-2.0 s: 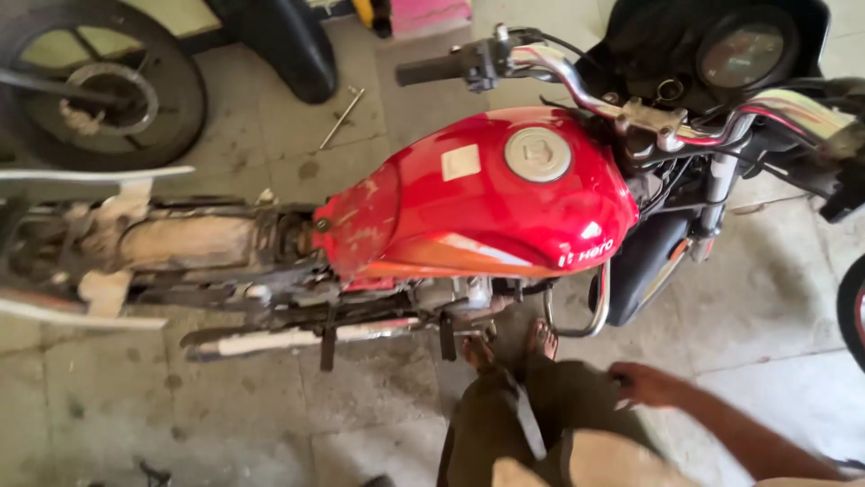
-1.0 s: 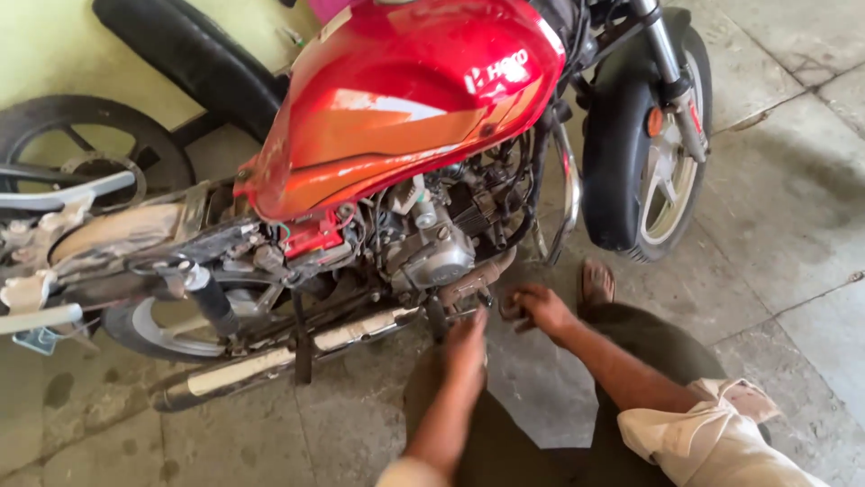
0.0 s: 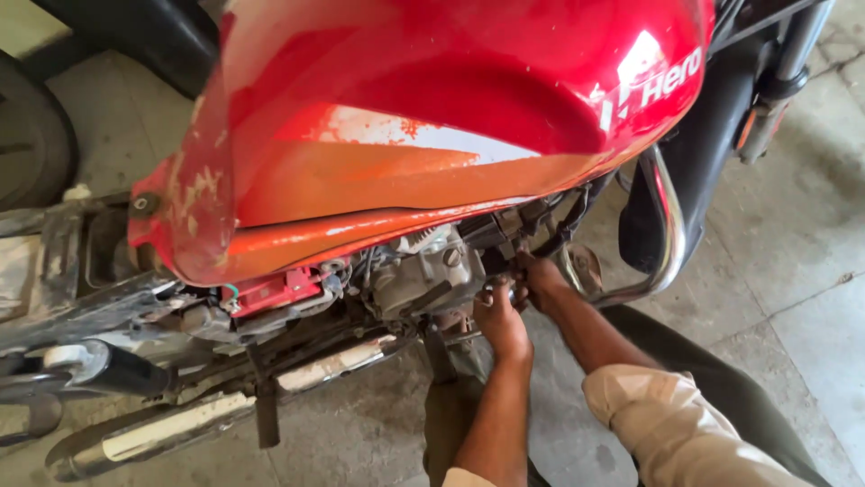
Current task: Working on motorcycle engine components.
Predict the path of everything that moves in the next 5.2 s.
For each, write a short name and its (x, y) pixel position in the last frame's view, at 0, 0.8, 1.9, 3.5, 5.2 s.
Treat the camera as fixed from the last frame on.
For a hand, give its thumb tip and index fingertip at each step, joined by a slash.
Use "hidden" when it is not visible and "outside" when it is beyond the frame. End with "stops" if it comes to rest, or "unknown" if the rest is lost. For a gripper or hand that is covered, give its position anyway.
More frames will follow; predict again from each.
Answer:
metal tubular socket spanner: hidden (546, 364) (585, 342) hidden hidden
round metal ring: (485, 298) (483, 296) hidden (500, 288) hidden
left hand: (501, 275)/(503, 275) (502, 281)/(499, 286) (511, 290)/(509, 288) (486, 276)/(503, 275) unknown
right hand: (519, 245)/(514, 262) (546, 367)/(553, 382) (582, 346)/(575, 333) (504, 236)/(501, 242) (533, 256)/(536, 258)

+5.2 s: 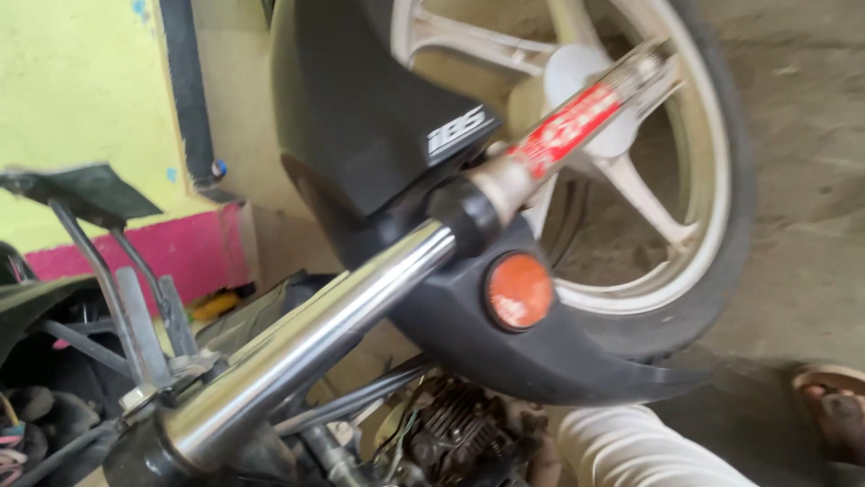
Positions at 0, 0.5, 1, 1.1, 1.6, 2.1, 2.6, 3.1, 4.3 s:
metal tubular socket spanner: hidden hidden (603, 372) (601, 407) outside outside (474, 486) (475, 471) outside
thin bent wire clip: hidden hidden hidden hidden hidden hidden (445, 458) (440, 456) (429, 471)
right hand: (541, 315)/(552, 306) (550, 322)/(563, 317) (589, 377)/(600, 371) (589, 400)/(600, 392) outside outside outside/(471, 480) outside/(482, 475) outside

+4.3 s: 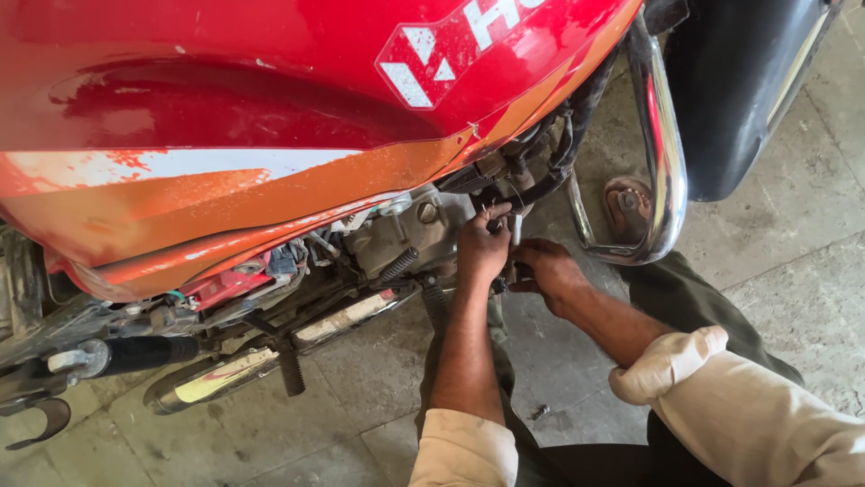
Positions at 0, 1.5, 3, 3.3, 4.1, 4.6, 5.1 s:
metal tubular socket spanner: (516, 241) (521, 241) (522, 214) (518, 210) (515, 201) hidden hidden
thin bent wire clip: (488, 210) hidden (491, 185) (489, 185) (493, 189) (495, 183) (493, 175)
left hand: (504, 222)/(507, 206) (507, 218)/(511, 206) (510, 208)/(493, 195) (498, 213)/(491, 196) (502, 215)/(497, 197) (501, 213)/(501, 192) (498, 208)/(503, 185)
right hand: (516, 250)/(510, 248) (527, 237)/(515, 242) (526, 210)/(518, 216) (520, 224)/(519, 215) (508, 205)/(512, 202) (507, 192)/(521, 175) (530, 165)/(521, 173)

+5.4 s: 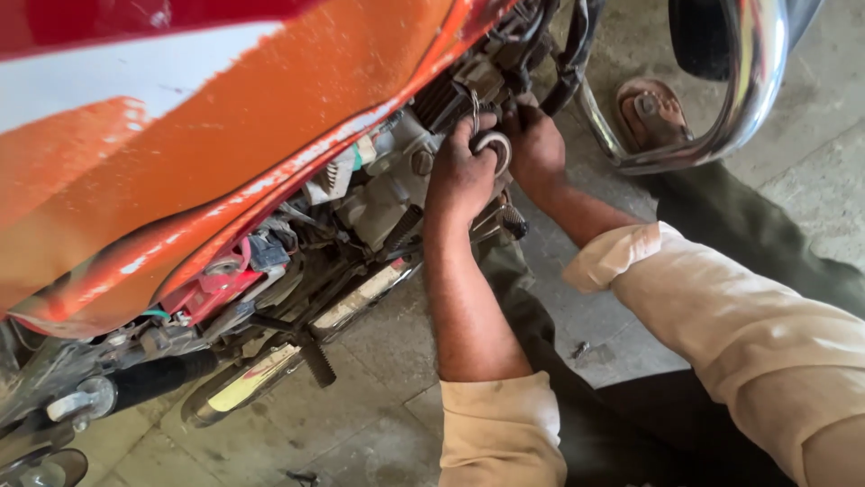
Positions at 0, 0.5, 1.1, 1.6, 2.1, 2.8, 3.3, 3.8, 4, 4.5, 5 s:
round metal ring: (492, 152) (493, 158) (494, 164) (502, 165) (494, 156) (463, 152) (472, 147) hidden hidden hidden hidden
thin bent wire clip: (474, 110) (477, 114) (480, 122) (486, 121) (481, 119) (470, 119) (465, 120) (481, 122) (489, 124) (509, 127) (487, 124)
left hand: (487, 150)/(491, 120) (493, 154)/(496, 124) (493, 161)/(497, 130) (501, 164)/(505, 130) (503, 157)/(503, 134) (479, 159)/(459, 138) (490, 148)/(476, 140) (507, 174)/(490, 169) (534, 183)/(520, 169) (523, 152)/(512, 153) (507, 134)/(511, 152)
right hand: (509, 113)/(513, 110) (514, 102)/(510, 112) (516, 114)/(512, 114) (529, 100)/(516, 109) (507, 125)/(513, 124) (480, 130)/(481, 117) (498, 144)/(509, 145) (524, 158)/(525, 139) (542, 144)/(547, 145) (604, 125)/(604, 114) (588, 121)/(586, 113)

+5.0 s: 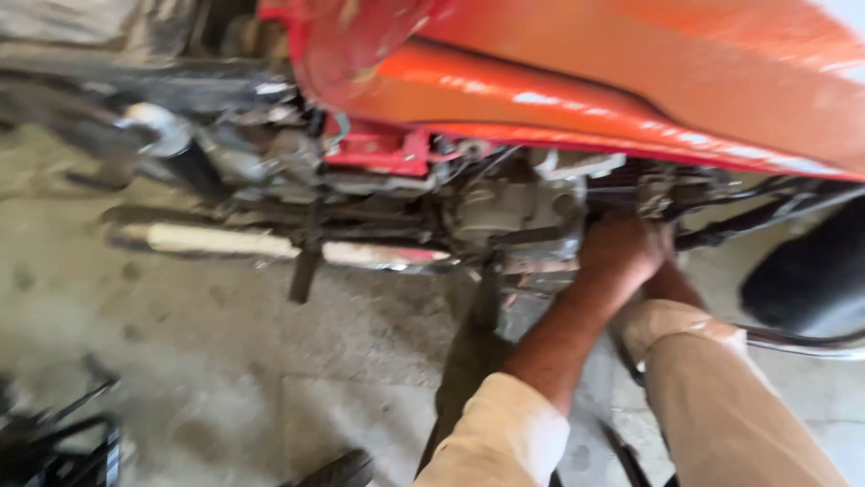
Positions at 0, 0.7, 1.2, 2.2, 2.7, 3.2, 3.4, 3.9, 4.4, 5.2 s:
metal tubular socket spanner: hidden hidden hidden (617, 259) (656, 244) (661, 294) (651, 314) hidden hidden hidden
thin bent wire clip: (642, 210) (623, 190) (630, 195) (624, 206) (609, 214) (651, 238) (641, 252) hidden hidden hidden
left hand: (667, 229)/(645, 242) (618, 217)/(606, 210) (632, 223)/(616, 217) (624, 235)/(610, 222) (614, 241)/(602, 223) (663, 258)/(635, 245) (659, 274)/(641, 279) (655, 258)/(629, 262) (634, 230)/(635, 233) (630, 252)/(633, 255)
right hand: (652, 260)/(651, 253) (625, 223)/(632, 219) (635, 212)/(629, 209) (621, 265)/(610, 257) (663, 238)/(645, 251) (664, 277)/(646, 280) (672, 284)/(648, 281) (633, 315)/(627, 317) (606, 345)/(599, 349) (621, 316)/(616, 314)

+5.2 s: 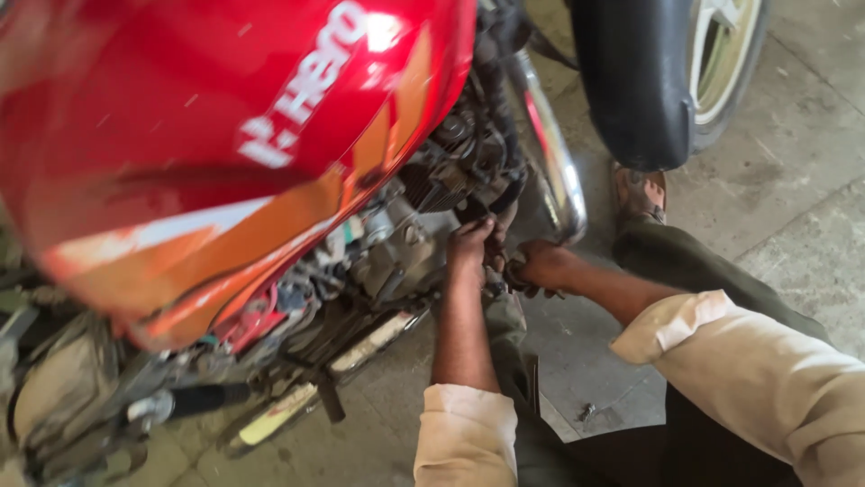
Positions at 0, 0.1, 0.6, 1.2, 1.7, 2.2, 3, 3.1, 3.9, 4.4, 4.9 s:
metal tubular socket spanner: hidden hidden hidden hidden hidden hidden (541, 275) (539, 272) (518, 236) (521, 232) (527, 231)
round metal ring: (516, 273) (519, 276) (542, 267) (549, 273) (546, 270) (551, 271) (540, 282) (539, 271) (526, 312) stops
thin bent wire clip: hidden (485, 214) (472, 210) (477, 202) hidden hidden (475, 193) (474, 192) (486, 207) (484, 204) (490, 200)
left hand: (487, 219)/(495, 217) (488, 223)/(495, 225) (473, 222)/(478, 220) (477, 222)/(468, 223) (473, 200)/(478, 198) (479, 208)/(482, 197) (484, 217)/(489, 205) (483, 216)/(487, 204) (482, 217)/(483, 202) (477, 214)/(471, 190) (474, 211)/(479, 206)
right hand: (512, 273)/(519, 269) (515, 274)/(519, 267) (549, 266)/(553, 260) (542, 266)/(542, 256) (540, 270)/(540, 258) (549, 270)/(542, 263) (552, 286)/(542, 273) (557, 279)/(548, 266) (498, 232)/(496, 224) (496, 223)/(498, 221) (503, 219)/(507, 212)

